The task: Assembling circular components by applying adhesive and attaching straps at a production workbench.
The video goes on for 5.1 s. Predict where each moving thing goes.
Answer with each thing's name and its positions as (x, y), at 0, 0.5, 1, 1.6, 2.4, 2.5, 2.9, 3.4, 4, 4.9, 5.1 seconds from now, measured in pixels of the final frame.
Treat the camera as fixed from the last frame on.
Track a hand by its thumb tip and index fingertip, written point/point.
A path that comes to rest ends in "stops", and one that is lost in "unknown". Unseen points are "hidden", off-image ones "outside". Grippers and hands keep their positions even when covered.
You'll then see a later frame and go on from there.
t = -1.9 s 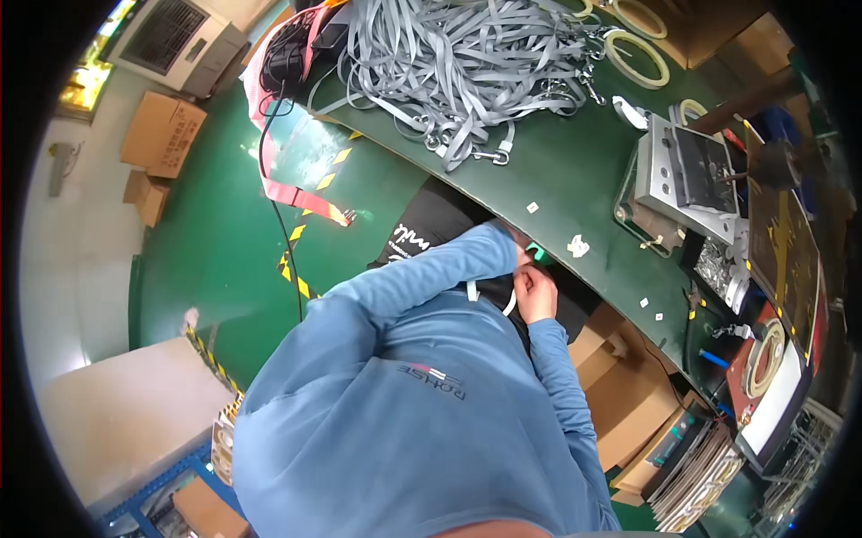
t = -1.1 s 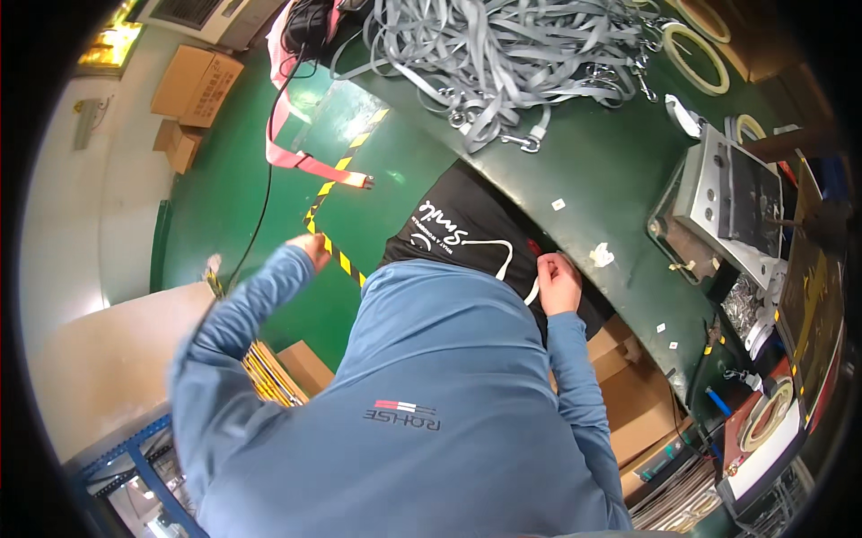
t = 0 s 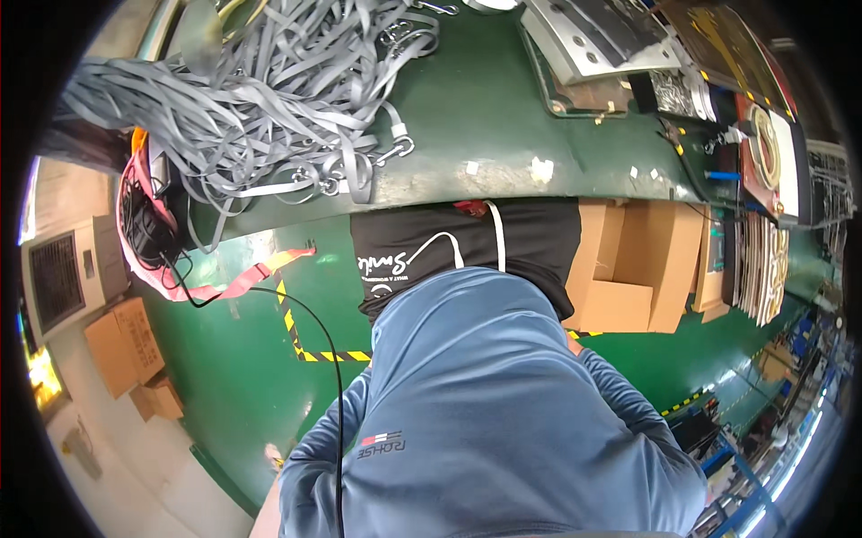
cream toothed ring with grey strap: outside outside outside outside outside outside outside outside (575, 152) (595, 161) (604, 160)
left hand: (394, 355)/(391, 358) (372, 368)/(371, 370) (374, 344)/(374, 345) (475, 190)/(472, 192) (499, 161)/(487, 159) (506, 163)/(489, 166) (512, 163)/(492, 169) (438, 125)/(428, 78) (515, 161)/(509, 104) (505, 175)/(538, 119) (514, 175)/(531, 92)
right hand: (558, 352)/(557, 352) (549, 353)/(549, 353) (545, 334)/(546, 334) (699, 314)/(712, 311) outside outside outside unknown

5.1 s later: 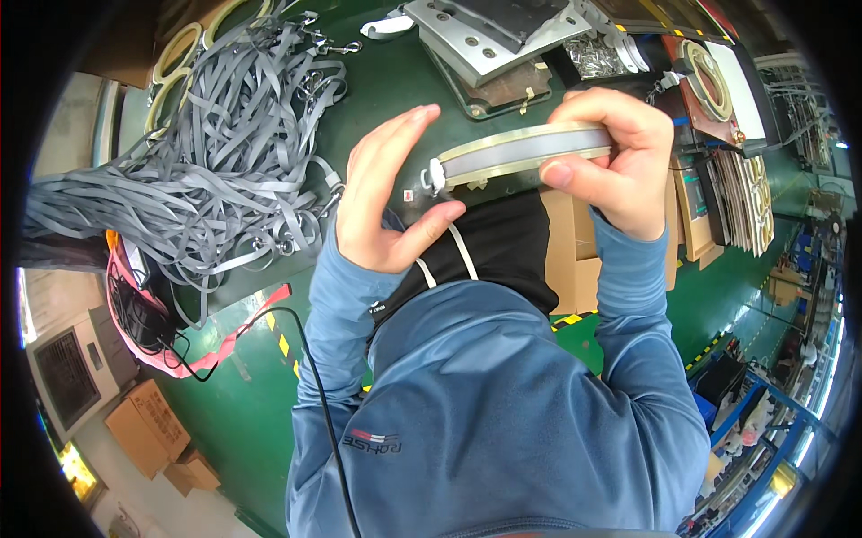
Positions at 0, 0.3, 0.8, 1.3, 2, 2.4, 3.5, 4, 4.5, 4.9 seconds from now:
cream toothed ring with grey strap: (523, 153) (488, 175) (428, 176) (437, 171) (387, 201) (373, 235) (409, 233) (412, 233) (425, 213) (387, 171)
clear needle-tip glue bottle: outside outside outside outside (561, 136) (472, 84) (373, 142) (375, 142) (616, 113) (534, 136)
left hand: (444, 193)/(428, 113) (423, 174)/(412, 131) (375, 159)/(374, 131) (389, 168)/(388, 126) (365, 147)/(386, 137) (444, 208)/(476, 229) (480, 224)/(490, 259) (479, 223)/(488, 259) (394, 182)/(411, 187) (337, 149)/(320, 154)
right hand: (534, 171)/(544, 133) (494, 204)/(509, 174) outside outside (554, 142)/(596, 94) (540, 32)/(450, 68) (332, 171)/(342, 157) (333, 164)/(345, 156) (705, 141)/(607, 54) (510, 129)/(522, 100)

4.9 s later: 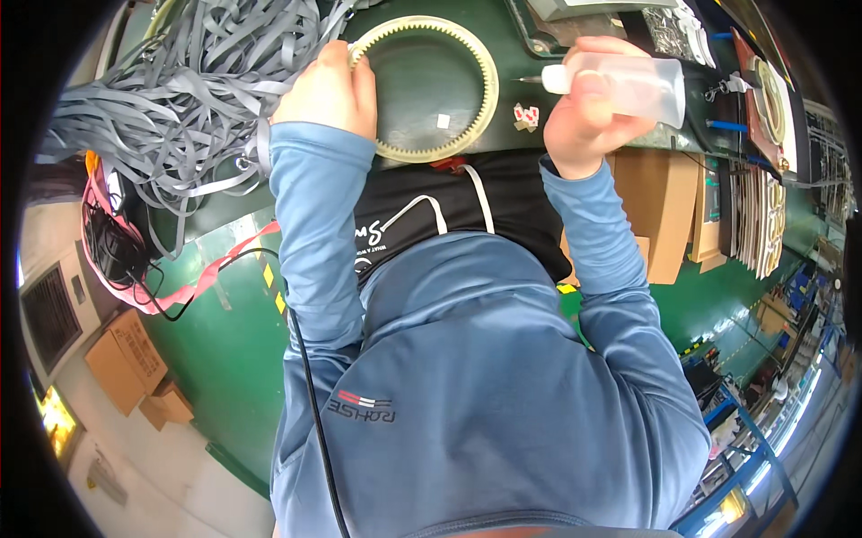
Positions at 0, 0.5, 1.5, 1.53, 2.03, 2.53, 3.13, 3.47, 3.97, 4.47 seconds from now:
cream toothed ring with grey strap: (423, 89) (421, 87) (418, 89) (417, 89) (424, 102) (435, 109) (393, 180) (587, 133) (682, 103) (712, 182)
clear needle-tip glue bottle: (622, 87) (586, 58) (581, 60) (583, 63) hidden hidden hidden hidden hidden hidden
left hand: (363, 59)/(340, 64) (361, 58)/(340, 60) (360, 58)/(341, 57) (360, 59)/(341, 57) (368, 74)/(354, 63) (377, 89)/(363, 74) (369, 99)/(350, 55) (545, 84)/(532, 33) (623, 118)/(617, 41) (670, 191)/(713, 159)
right hand: (587, 73)/(602, 47) (530, 48)/(539, 45) (525, 53)/(536, 44) (531, 58)/(549, 47) unknown

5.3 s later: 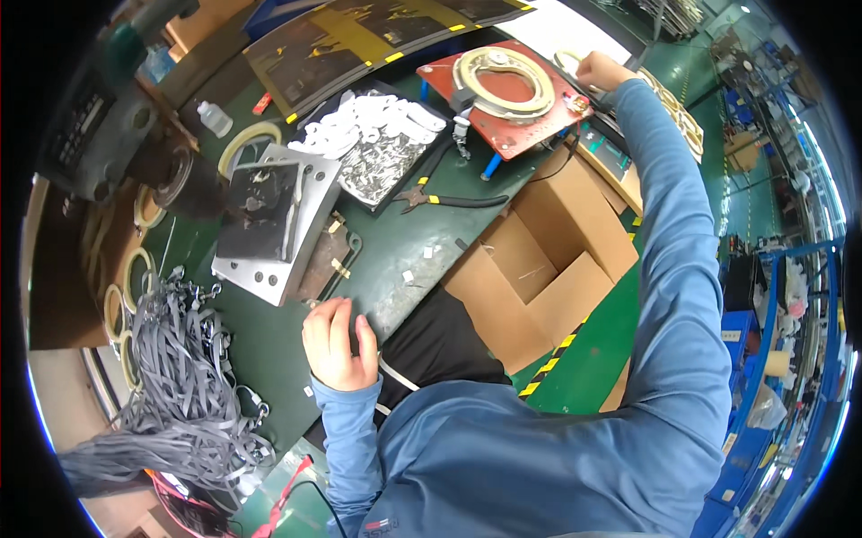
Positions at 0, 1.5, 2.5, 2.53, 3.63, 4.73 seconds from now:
cream toothed ring with grey strap: (139, 278) (139, 278) (82, 350) (100, 359) (340, 401) (339, 368)
left hand: (361, 320)/(349, 300) (155, 362)/(143, 366) (80, 370)/(77, 376) (93, 387)/(88, 392) (303, 411)/(274, 386) (287, 375)/(270, 375)
right hand: (581, 78)/(582, 76) (302, 390)/(303, 381) (264, 377)/(246, 351) (259, 372)/(235, 337) (365, 411)/(350, 413) (234, 43)/(243, 27)

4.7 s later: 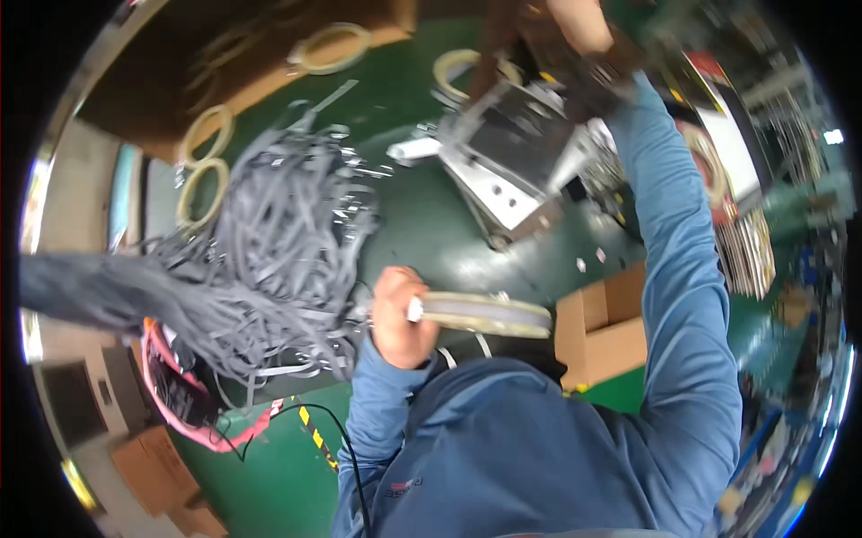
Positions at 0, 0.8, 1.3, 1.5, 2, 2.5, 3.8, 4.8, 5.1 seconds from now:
cream toothed ring with grey strap: (480, 313) (460, 314) (471, 320) (473, 321) (472, 326) (472, 324) (413, 268) stops
clear needle-tip glue bottle: hidden (573, 401) (489, 376) (475, 374) (480, 352) (487, 399) (523, 272) (527, 267) (525, 264)
left hand: (427, 296)/(420, 288) (517, 331)/(527, 358) (526, 348)/(528, 375) (526, 350)/(529, 376) (526, 353)/(525, 381) (521, 350)/(527, 375) (370, 268)/(350, 271) stops
right hand: outside (662, 200)/(590, 192) (461, 298)/(467, 296) (444, 306)/(452, 307) (433, 302)/(447, 295) (515, 299)/(531, 221) (483, 255)/(489, 254) stops

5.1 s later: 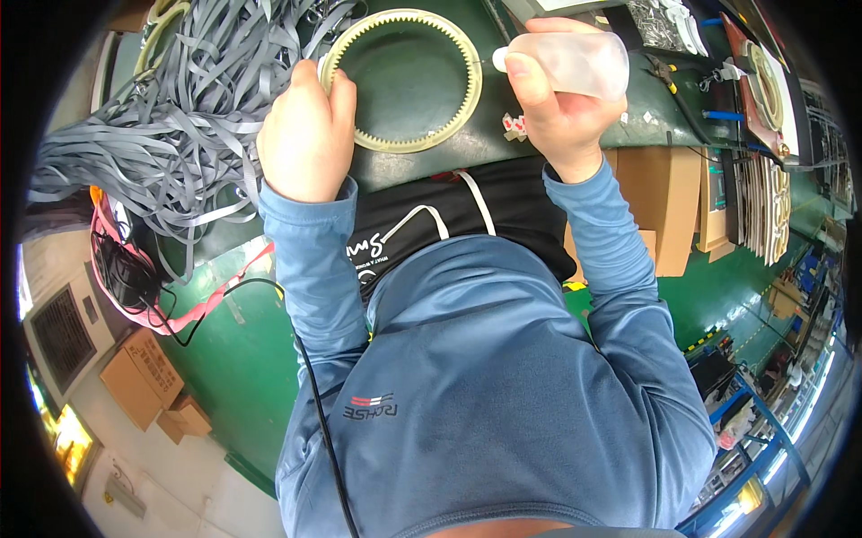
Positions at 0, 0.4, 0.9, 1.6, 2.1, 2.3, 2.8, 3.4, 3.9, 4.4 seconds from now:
cream toothed ring with grey strap: (403, 81) (403, 86) (418, 102) (460, 160) (675, 187) (690, 176) (698, 191) (841, 209) (750, 60) hidden
left hand: (341, 73)/(320, 85) (343, 78)/(325, 86) (355, 99)/(338, 99) (385, 130)/(374, 123) (656, 149)/(652, 131) (676, 158)/(668, 116) (667, 192)/(686, 165) (601, 146)/(626, 125) (563, 134)/(575, 119) (578, 141)/(582, 122)

